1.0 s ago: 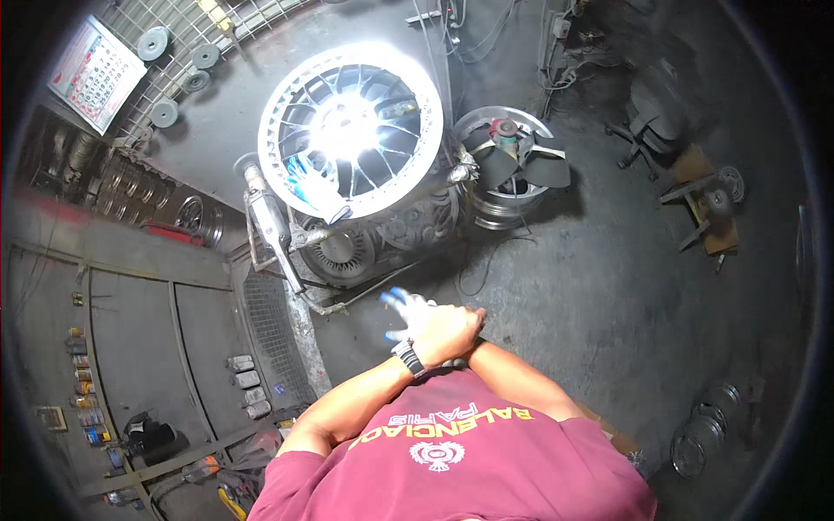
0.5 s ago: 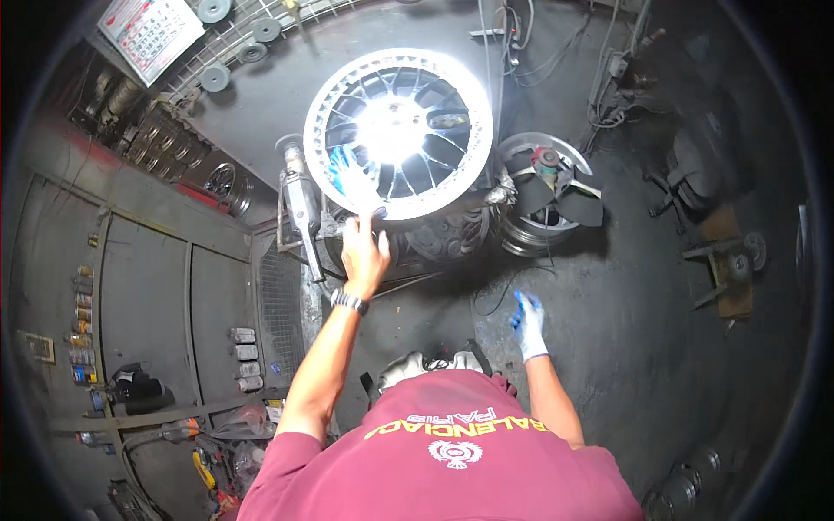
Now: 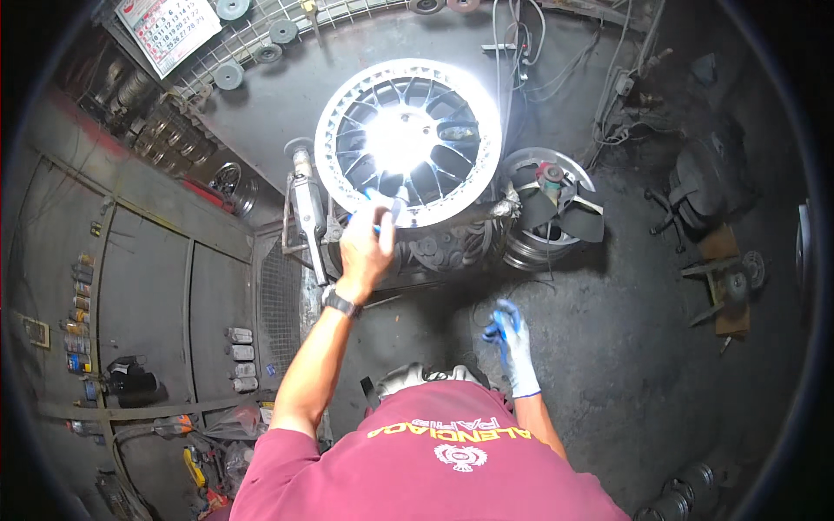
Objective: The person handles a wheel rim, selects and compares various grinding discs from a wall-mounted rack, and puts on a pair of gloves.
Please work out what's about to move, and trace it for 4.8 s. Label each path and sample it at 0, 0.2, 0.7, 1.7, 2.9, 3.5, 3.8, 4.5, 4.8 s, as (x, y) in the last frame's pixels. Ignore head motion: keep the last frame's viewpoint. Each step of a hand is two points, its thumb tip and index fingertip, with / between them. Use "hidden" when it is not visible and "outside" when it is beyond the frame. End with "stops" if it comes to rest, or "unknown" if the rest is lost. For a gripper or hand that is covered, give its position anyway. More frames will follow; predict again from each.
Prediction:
blue and white work glove: (382, 208) (451, 283) (398, 338) (373, 366) (354, 318) (332, 324) (331, 328) (347, 323) (343, 313)
left hand: (389, 220)/(385, 212) (441, 290)/(438, 283) (403, 349)/(398, 341) (361, 396)/(361, 350) (349, 328)/(357, 312) (313, 303)/(348, 291) (321, 298)/(345, 283) (358, 294)/(382, 275) (318, 273)/(346, 275)
right hand: (500, 316)/(501, 304) (455, 304)/(466, 280) (420, 347)/(423, 338) (392, 337)/(398, 327) (347, 357)/(357, 350) (321, 382)/(330, 375) (315, 390)/(321, 382) (301, 382)/(310, 376) (327, 388)/(335, 381)

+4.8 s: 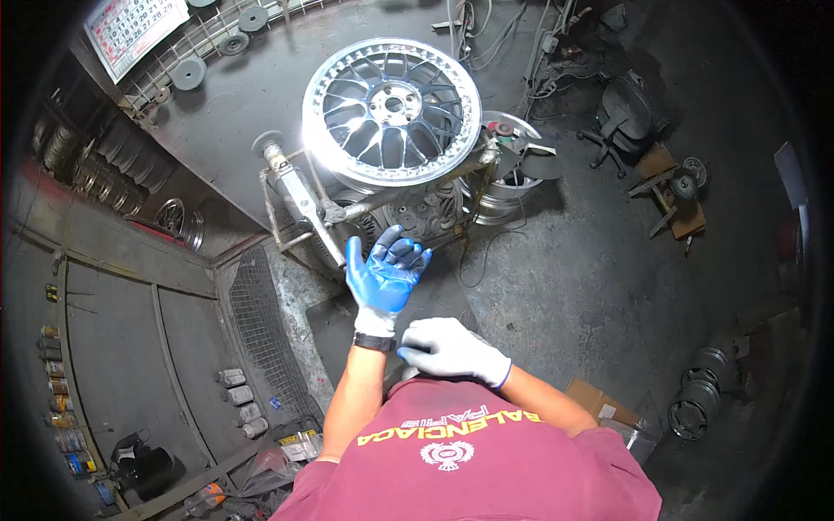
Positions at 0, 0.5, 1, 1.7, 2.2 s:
blue and white work glove: (384, 280) (477, 276) (551, 208) (357, 214) (313, 186)
left hand: (357, 239)/(394, 228) (466, 221)/(536, 254) (516, 177)/(575, 177) (352, 180)/(346, 176) (308, 160)/(299, 166)
right hand: (407, 356)/(409, 347) (478, 304)/(464, 294) (524, 287)/(509, 274) (502, 181)/(494, 181) (457, 77)/(464, 72)

